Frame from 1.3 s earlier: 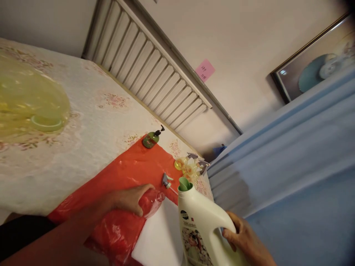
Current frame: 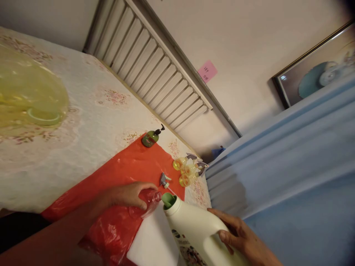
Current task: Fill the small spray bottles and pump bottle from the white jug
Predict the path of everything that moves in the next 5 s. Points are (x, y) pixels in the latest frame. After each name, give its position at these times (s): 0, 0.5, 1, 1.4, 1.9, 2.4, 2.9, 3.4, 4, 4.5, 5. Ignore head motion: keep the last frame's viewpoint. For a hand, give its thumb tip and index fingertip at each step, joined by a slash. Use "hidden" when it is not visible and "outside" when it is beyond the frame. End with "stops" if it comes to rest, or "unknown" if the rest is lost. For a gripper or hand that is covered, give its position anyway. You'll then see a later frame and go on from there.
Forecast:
white jug with green spout: (202, 236) (205, 237) (207, 236) (207, 235) stops
right hand: (218, 232)/(204, 213) (216, 228)/(204, 210) (217, 226)/(206, 207) (217, 224)/(204, 206) (217, 223)/(204, 205) stops

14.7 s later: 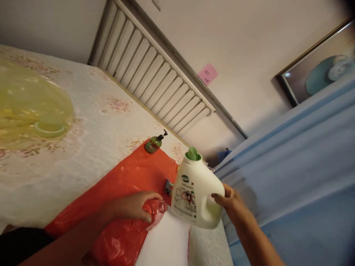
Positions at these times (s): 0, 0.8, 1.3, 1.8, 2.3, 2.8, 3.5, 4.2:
white jug with green spout: (196, 192) (153, 165) stops
clear pink spray bottle: hidden (154, 210) (154, 211) (155, 212) (152, 218) (149, 219) stops
gray spray trigger head with tube: (169, 188) (169, 188) (171, 187) (201, 200) (218, 220) (213, 197) (172, 205) (172, 207)
right hand: (213, 198)/(211, 190) (169, 178)/(168, 171) (172, 196)/(170, 192) (200, 209)/(198, 199) (213, 229)/(210, 219) (206, 207)/(203, 197) (169, 218)/(167, 211) (169, 218)/(170, 212)

